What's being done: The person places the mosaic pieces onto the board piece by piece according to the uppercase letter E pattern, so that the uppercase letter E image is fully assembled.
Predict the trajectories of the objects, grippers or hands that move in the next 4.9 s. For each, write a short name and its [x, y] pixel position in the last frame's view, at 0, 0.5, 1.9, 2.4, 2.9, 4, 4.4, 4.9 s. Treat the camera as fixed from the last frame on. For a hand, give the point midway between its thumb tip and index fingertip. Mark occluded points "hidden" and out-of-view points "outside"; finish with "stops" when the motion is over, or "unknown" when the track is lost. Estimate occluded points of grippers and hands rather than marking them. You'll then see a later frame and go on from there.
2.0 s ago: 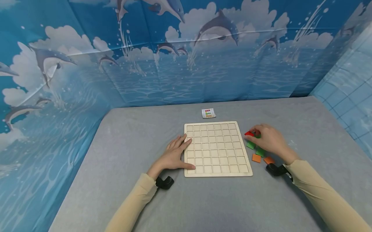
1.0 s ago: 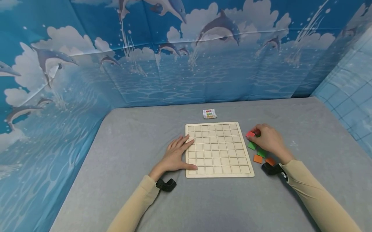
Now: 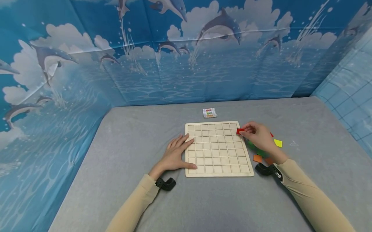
red square tile: [240, 131] [216, 133] [205, 133] stops
right hand: [246, 132] [223, 132] [213, 132] [217, 131] [243, 129] [266, 136] [267, 132] [263, 130]

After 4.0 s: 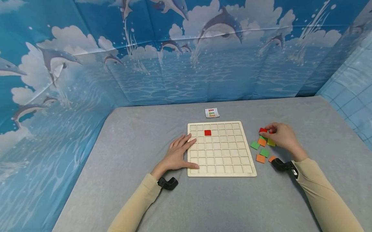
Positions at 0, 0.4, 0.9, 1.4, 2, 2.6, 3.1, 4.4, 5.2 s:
red square tile: [263, 130] [263, 127] [261, 125] [243, 125] [220, 130] [215, 130] stops
right hand: [269, 133] [269, 129] [265, 127] [247, 127] [227, 129] [222, 128] [224, 129] [263, 127] [277, 132]

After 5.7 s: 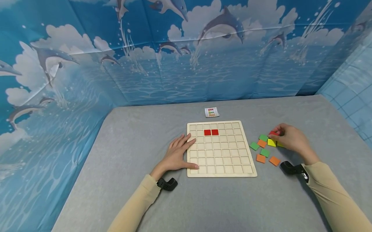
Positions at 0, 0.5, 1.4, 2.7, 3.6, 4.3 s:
red square tile: [273, 133] [271, 130] [231, 132] [222, 131] stops
right hand: [278, 136] [275, 132] [238, 133] [230, 131] [246, 134] [272, 137]

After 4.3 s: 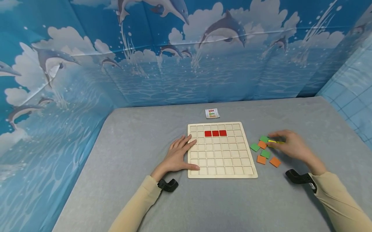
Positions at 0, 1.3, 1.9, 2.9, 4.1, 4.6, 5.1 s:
yellow square tile: [272, 142] [273, 142] [253, 140] [211, 140] stops
right hand: [273, 140] [277, 144] [258, 141] [218, 140] [216, 140] [219, 142] [244, 142]

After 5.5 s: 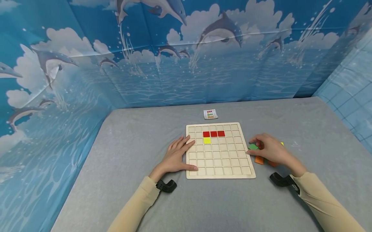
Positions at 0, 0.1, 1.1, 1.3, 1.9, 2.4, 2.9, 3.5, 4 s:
green square tile: [253, 147] [253, 147] [254, 146] [254, 147] [242, 141] [211, 148] [207, 148] stops
right hand: [253, 149] [254, 149] [259, 148] [259, 148] [246, 144] [219, 147] [214, 148] stops

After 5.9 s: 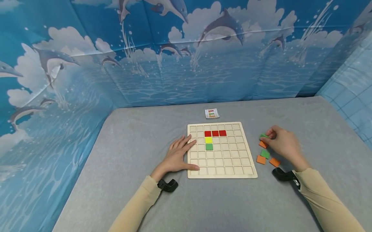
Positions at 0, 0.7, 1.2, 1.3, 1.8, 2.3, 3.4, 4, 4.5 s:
green square tile: [264, 137] [227, 143] [217, 146] stops
green square tile: [266, 154] [266, 154] [266, 154] [266, 154] [266, 154] hidden [265, 152] [266, 152] [256, 147]
right hand: [270, 138] [234, 144] [224, 145] [224, 145] [225, 147] [243, 149] [268, 154] [266, 153] [258, 148]

